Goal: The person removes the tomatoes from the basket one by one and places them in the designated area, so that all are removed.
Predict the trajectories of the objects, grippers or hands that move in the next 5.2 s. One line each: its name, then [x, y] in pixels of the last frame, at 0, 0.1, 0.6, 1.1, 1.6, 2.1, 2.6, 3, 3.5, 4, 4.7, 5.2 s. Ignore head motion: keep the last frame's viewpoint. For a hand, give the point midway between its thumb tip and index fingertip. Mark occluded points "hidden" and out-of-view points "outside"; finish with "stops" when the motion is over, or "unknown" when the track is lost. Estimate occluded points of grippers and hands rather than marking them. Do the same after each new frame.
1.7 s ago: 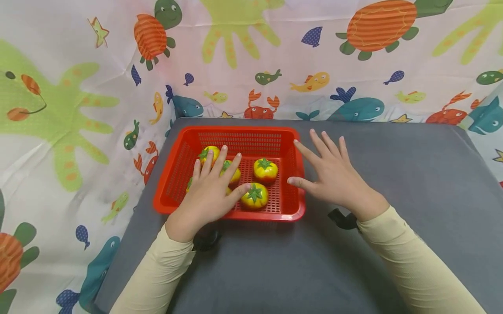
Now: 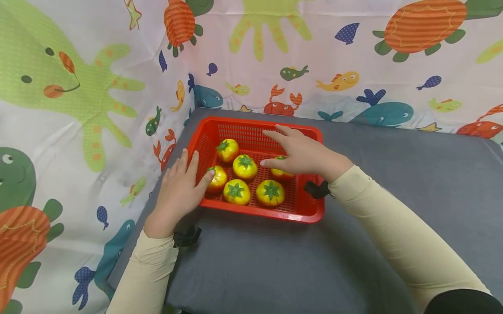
yellow toy tomato: [281, 169] [281, 169] [281, 169] [280, 168] [280, 167] [281, 158] [285, 150] [297, 144] [318, 139] [341, 139] [352, 151] [349, 158]
right hand: [265, 150] [265, 151] [270, 160] [275, 169] [277, 169] [277, 161] [281, 153] [293, 146] [311, 142] [332, 141] [341, 152] [338, 159]

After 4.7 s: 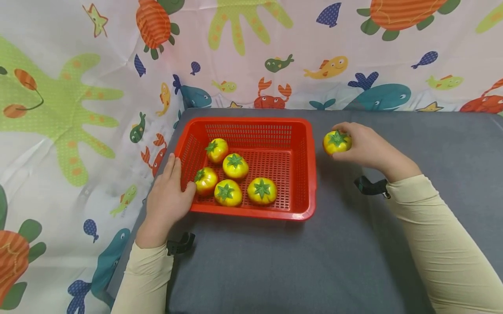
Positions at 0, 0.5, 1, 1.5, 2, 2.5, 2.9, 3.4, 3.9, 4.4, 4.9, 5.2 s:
yellow toy tomato: [337, 143] [335, 151] [333, 154] stops
right hand: [332, 143] [330, 151] [329, 155] [329, 154] [331, 152] [326, 149] [324, 146] [312, 140] [295, 137] [277, 142] [259, 146] [252, 155]

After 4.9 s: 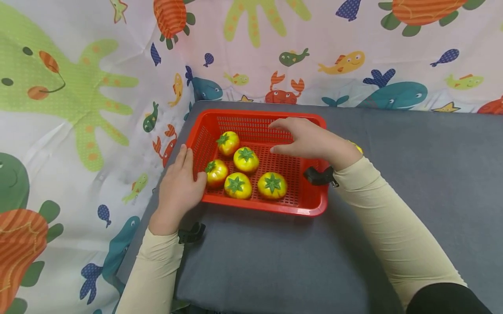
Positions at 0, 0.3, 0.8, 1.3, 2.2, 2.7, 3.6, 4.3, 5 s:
yellow toy tomato: [272, 185] [272, 185] [272, 185] [272, 185] [269, 184] [269, 183] [271, 174] [281, 162] [299, 150]
right hand: [272, 141] [265, 149] [263, 167] [267, 180] [271, 184] [270, 183] [272, 175] [281, 164] [301, 153]

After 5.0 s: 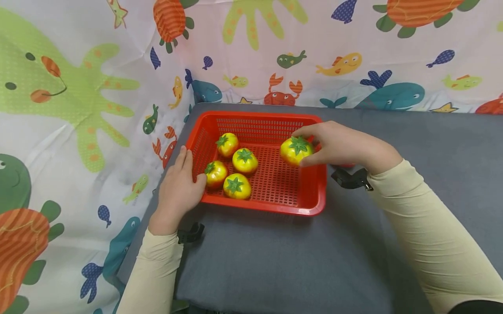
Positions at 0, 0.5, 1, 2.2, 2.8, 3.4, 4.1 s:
yellow toy tomato: [296, 151] [314, 145] [334, 142] [372, 143] [380, 145] [378, 154] [378, 156]
right hand: [298, 153] [316, 146] [334, 143] [370, 143] [379, 145] [378, 153] [378, 155]

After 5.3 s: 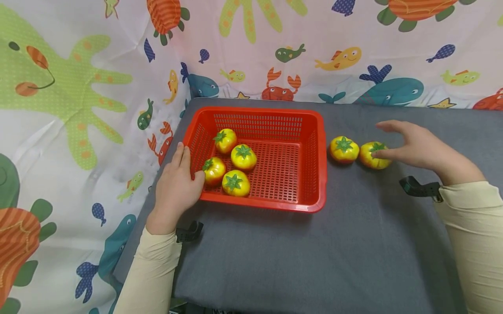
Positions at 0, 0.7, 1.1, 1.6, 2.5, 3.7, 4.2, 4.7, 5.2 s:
right hand: [373, 140] [339, 129] [311, 127] [286, 131] [255, 141] [241, 156] stops

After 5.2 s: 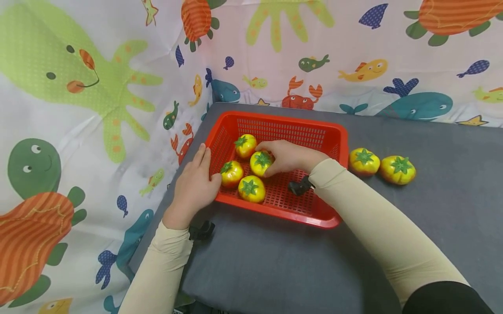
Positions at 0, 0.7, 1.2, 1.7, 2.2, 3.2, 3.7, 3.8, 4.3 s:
yellow toy tomato: [262, 163] [261, 159] [259, 158] [266, 158] [277, 157] [304, 159] [322, 157] [326, 155] [344, 155]
right hand: [260, 163] [260, 159] [259, 159] [265, 157] [276, 156] [303, 158] [321, 155] [325, 155] [342, 154]

